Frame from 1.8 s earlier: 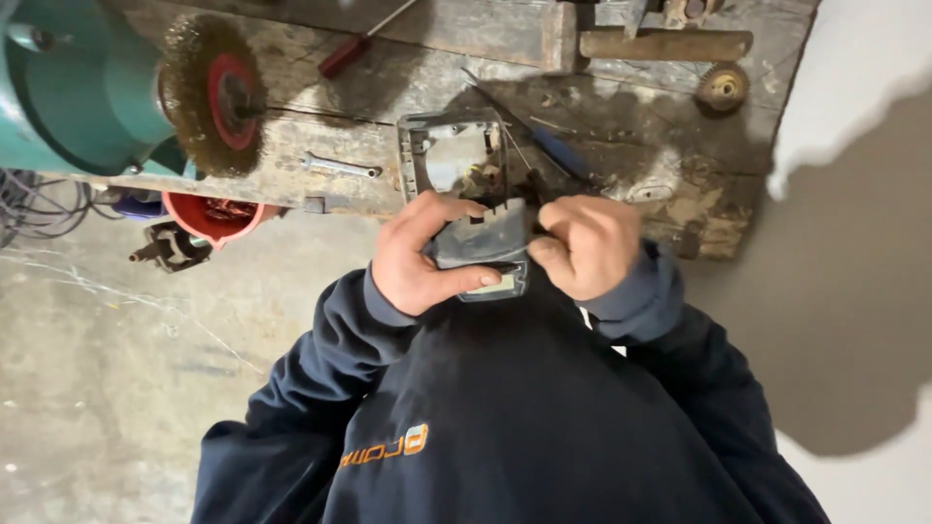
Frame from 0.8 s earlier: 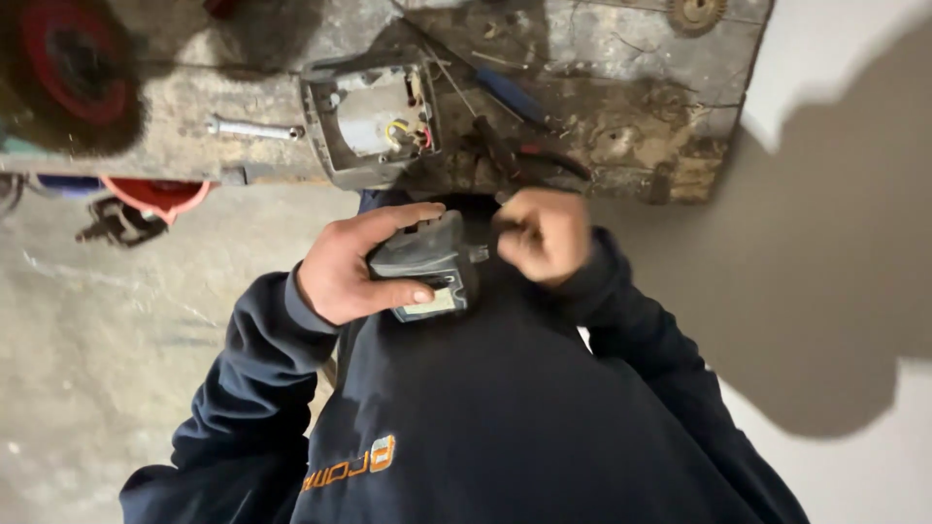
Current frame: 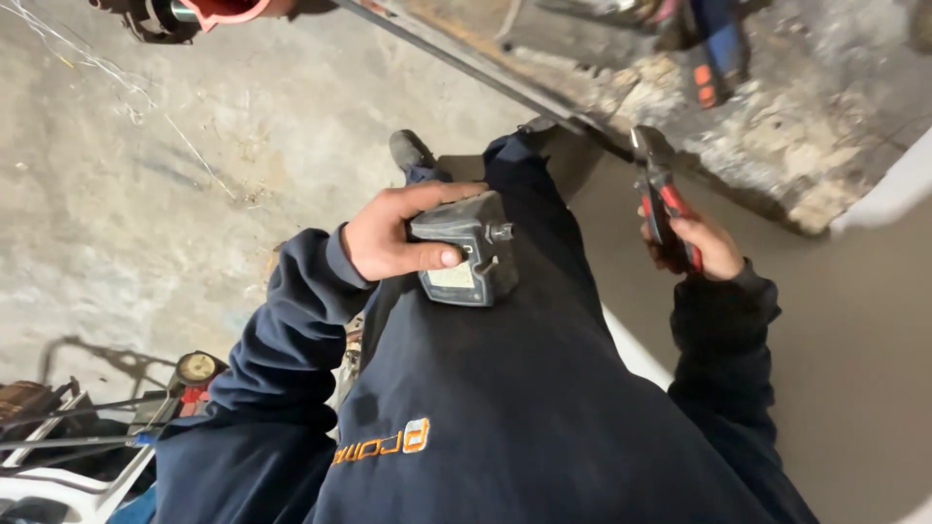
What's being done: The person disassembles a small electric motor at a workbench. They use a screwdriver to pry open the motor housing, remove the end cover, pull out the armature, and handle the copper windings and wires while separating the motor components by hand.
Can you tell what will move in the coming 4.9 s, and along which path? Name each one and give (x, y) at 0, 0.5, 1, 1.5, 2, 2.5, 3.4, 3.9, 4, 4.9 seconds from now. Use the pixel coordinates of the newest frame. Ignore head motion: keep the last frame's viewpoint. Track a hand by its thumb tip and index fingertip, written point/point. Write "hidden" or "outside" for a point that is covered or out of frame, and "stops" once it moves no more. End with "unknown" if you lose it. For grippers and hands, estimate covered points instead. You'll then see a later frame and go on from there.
black plastic cover with label: (466, 250) (448, 228) (443, 231) (439, 223) (455, 232) (439, 226) (439, 210) (462, 213) (460, 213) (464, 227)
red and black cutting pliers: (664, 201) (569, 221) (531, 226) (528, 219) (532, 182) (568, 199) (556, 178) (522, 201) (519, 203) (515, 208)
black cable gland: (499, 231) (494, 196) (482, 207) (469, 203) (482, 220) (467, 210) (461, 174) (487, 181) (484, 183) (500, 200)
left hand: (455, 264)/(479, 193) (453, 218)/(466, 177) (435, 216)/(466, 173) (425, 214)/(465, 166) (446, 231)/(485, 178) (420, 186)/(465, 172) (437, 157)/(452, 157) (465, 166)/(466, 155) (464, 169)/(466, 154) (477, 181)/(458, 174)
right hand: (681, 223)/(648, 208) (569, 268)/(565, 202) (535, 227)/(536, 168) (564, 215)/(522, 190) (523, 222)/(505, 209) (579, 253)/(555, 175) (539, 221)/(521, 157) (525, 207)/(528, 135) (527, 210)/(527, 135) (502, 210)/(521, 158)

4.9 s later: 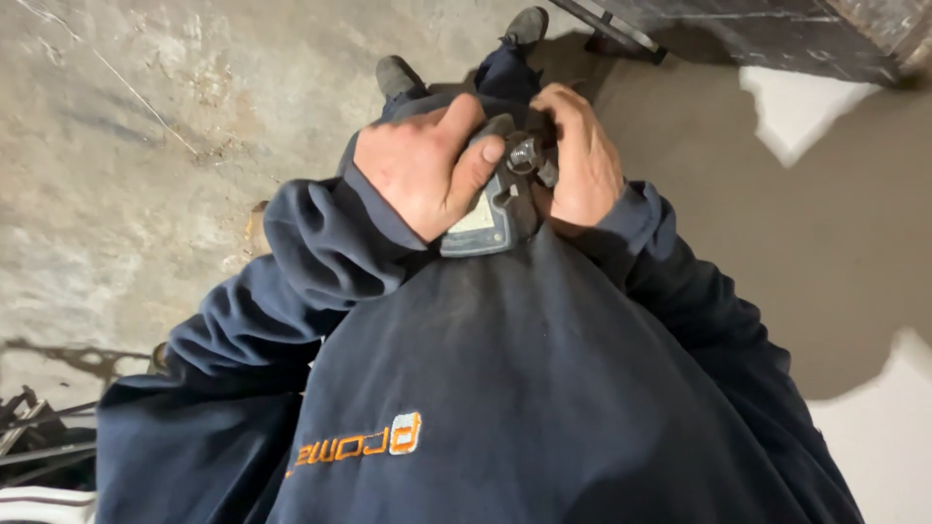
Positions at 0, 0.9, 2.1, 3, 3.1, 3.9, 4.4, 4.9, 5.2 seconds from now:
black plastic cover with label: (488, 196) (467, 219) (453, 235) (476, 240) (478, 240) (477, 244) stops
red and black cutting pliers: (543, 164) (562, 131) (570, 224) (582, 254) (583, 261) (585, 259) (583, 260) (579, 270) (579, 271)
black cable gland: (523, 156) (518, 187) (521, 224) (544, 250) (544, 248) (547, 248) (544, 251) (540, 262) (539, 260)
left hand: (500, 140)/(471, 131) (503, 151)/(497, 169) (474, 246)/(511, 171) (476, 283)/(521, 200) (479, 282)/(525, 204) (482, 287)/(526, 209) (481, 290)/(528, 207) (479, 290)/(523, 202) (479, 287)/(521, 203)
right hand: (520, 164)/(543, 99) (561, 110)/(580, 117) (517, 234)/(532, 202) (534, 274)/(549, 219) (529, 261)/(550, 223) (524, 271)/(542, 232) (525, 268)/(545, 226) (534, 266)/(538, 244) (526, 268)/(542, 227)

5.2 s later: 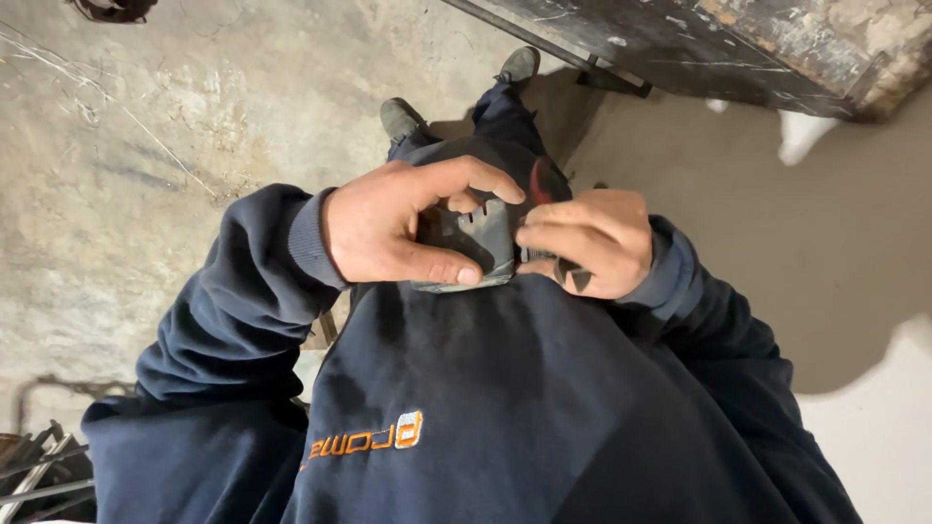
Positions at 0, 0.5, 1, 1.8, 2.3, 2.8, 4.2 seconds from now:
black plastic cover with label: (466, 240) (464, 239) (460, 241) (459, 241) (459, 241) (424, 239) outside
red and black cutting pliers: (569, 265) (576, 252) (566, 263) (572, 257) (572, 233) (498, 205) (770, 127)
black cable gland: (530, 253) (534, 247) (530, 254) (537, 250) (532, 226) (477, 204) (747, 95)
left hand: (472, 279)/(512, 196) (471, 279)/(509, 197) (474, 281)/(512, 200) (471, 281)/(509, 200) (452, 297)/(508, 210) (370, 189)/(449, 189) (437, 121)/(471, 98)
right hand: (517, 265)/(532, 222) (515, 285)/(526, 220) (512, 269)/(527, 227) (517, 299)/(526, 221) (523, 246)/(529, 208) (470, 230)/(472, 194) (720, 104)/(763, 89)

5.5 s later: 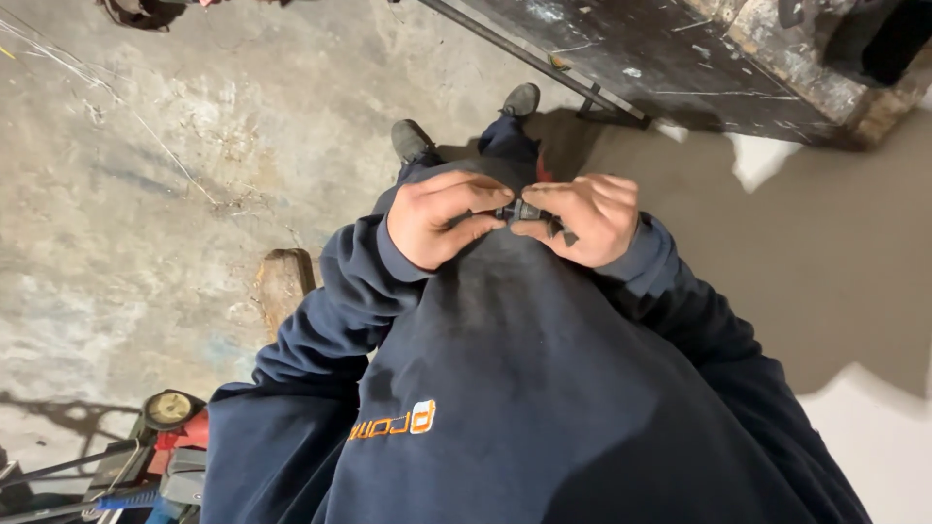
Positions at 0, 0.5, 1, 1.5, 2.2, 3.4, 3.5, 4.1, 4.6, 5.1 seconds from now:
black plastic cover with label: (877, 36) (877, 36) (877, 36) (877, 36) (877, 36) (877, 36) (877, 36) (877, 36) (877, 36) (775, 169)
red and black cutting pliers: (561, 226) (553, 230) (511, 237) (517, 212) (555, 204) (654, 177) (672, 176) (645, 114) (759, 147) (733, 156)
black cable gland: (518, 211) (526, 210) (544, 215) (558, 214) (568, 207) hidden hidden hidden hidden hidden
left hand: (495, 224)/(503, 198) (500, 221)/(507, 196) (517, 222)/(518, 199) (530, 220)/(536, 195) (546, 222)/(549, 196) unknown
right hand: (516, 226)/(535, 197) (526, 216)/(547, 195) (553, 239)/(579, 204) (553, 238)/(582, 204) (569, 222)/(589, 189) (658, 197)/(659, 184) (674, 197)/(679, 184) (770, 186)/(839, 153) (833, 185)/(904, 184) (825, 202)/(854, 190)

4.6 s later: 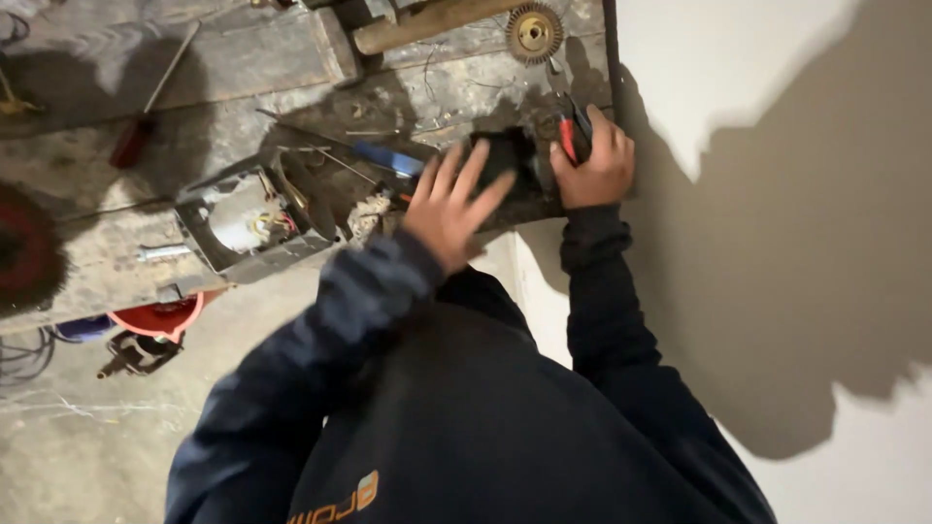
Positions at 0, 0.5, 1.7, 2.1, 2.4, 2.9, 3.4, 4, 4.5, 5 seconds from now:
black plastic cover with label: (502, 163) (442, 203) (152, 504) hidden hidden hidden hidden hidden hidden hidden
red and black cutting pliers: (569, 119) (552, 144) hidden hidden hidden (602, 92) stops
motor housing with copper windings: (253, 215) (253, 215) (253, 215) (253, 215) (253, 215) (253, 215) (278, 257) (273, 230) (265, 208) (245, 196)
black and orange screwdriver: (382, 185) (382, 185) (382, 185) (382, 185) (382, 185) (382, 185) (382, 185) (382, 185) (382, 185) (400, 138)
left hand: (483, 256)/(510, 175) (435, 248)/(443, 180) (167, 480)/(168, 495) (132, 445)/(107, 463) (314, 356)/(309, 350) (259, 428)/(254, 414) (248, 368)/(235, 331) (251, 274)/(226, 246) (239, 232)/(189, 200) (222, 228)/(184, 193)
right hand: (558, 145)/(592, 108) (545, 170)/(557, 145) (334, 411)/(315, 382) (364, 392)/(355, 363) (366, 393)/(360, 363) (383, 369)/(386, 345) (396, 273)/(400, 254) (335, 261)/(329, 224) (384, 211)/(365, 168) (429, 163)/(432, 127)

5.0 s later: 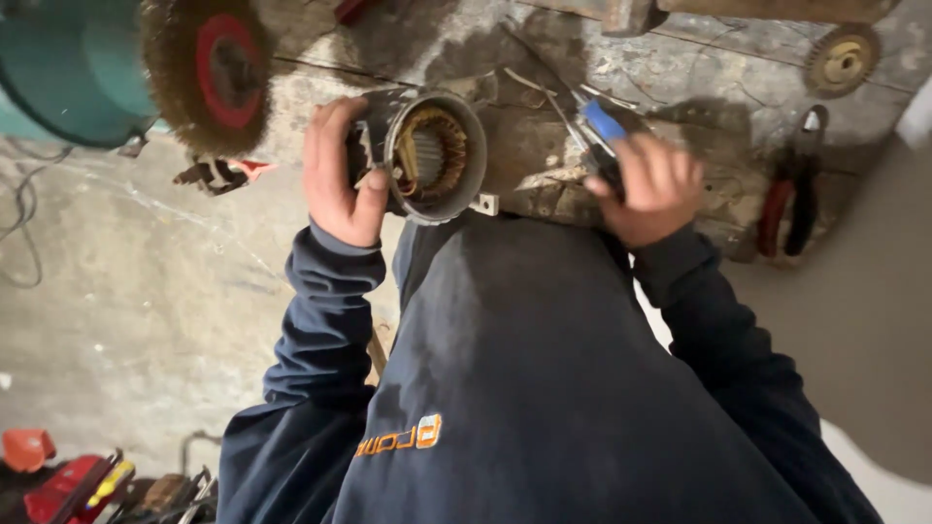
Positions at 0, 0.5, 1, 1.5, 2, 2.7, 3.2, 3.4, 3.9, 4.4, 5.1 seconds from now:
motor housing with copper windings: (427, 153) (422, 139) (428, 137) (431, 134) (427, 139) (421, 160) (428, 164) (428, 164) (429, 163) (426, 162) (432, 166)
black and orange screwdriver: (596, 156) (605, 155) (571, 199) (553, 202) (566, 206) (538, 215) stops
left hand: (383, 171)/(355, 99) (372, 158)/(346, 85) (400, 164)/(365, 86) (407, 159)/(372, 90) (402, 161)/(369, 95) (369, 177)/(352, 111) (380, 179)/(362, 118) (380, 179)/(362, 119) (382, 180)/(360, 117) (379, 180)/(358, 119) (389, 179)/(366, 121)
right hand: (591, 176)/(619, 143) (612, 186)/(623, 160) (590, 225)/(578, 184) (585, 243)/(556, 201) (584, 236)/(571, 196) (575, 249)/(542, 215) (583, 258)/(539, 222) (587, 257)/(539, 223) (581, 263)/(538, 221) (591, 261)/(540, 222) (592, 261)/(544, 218)

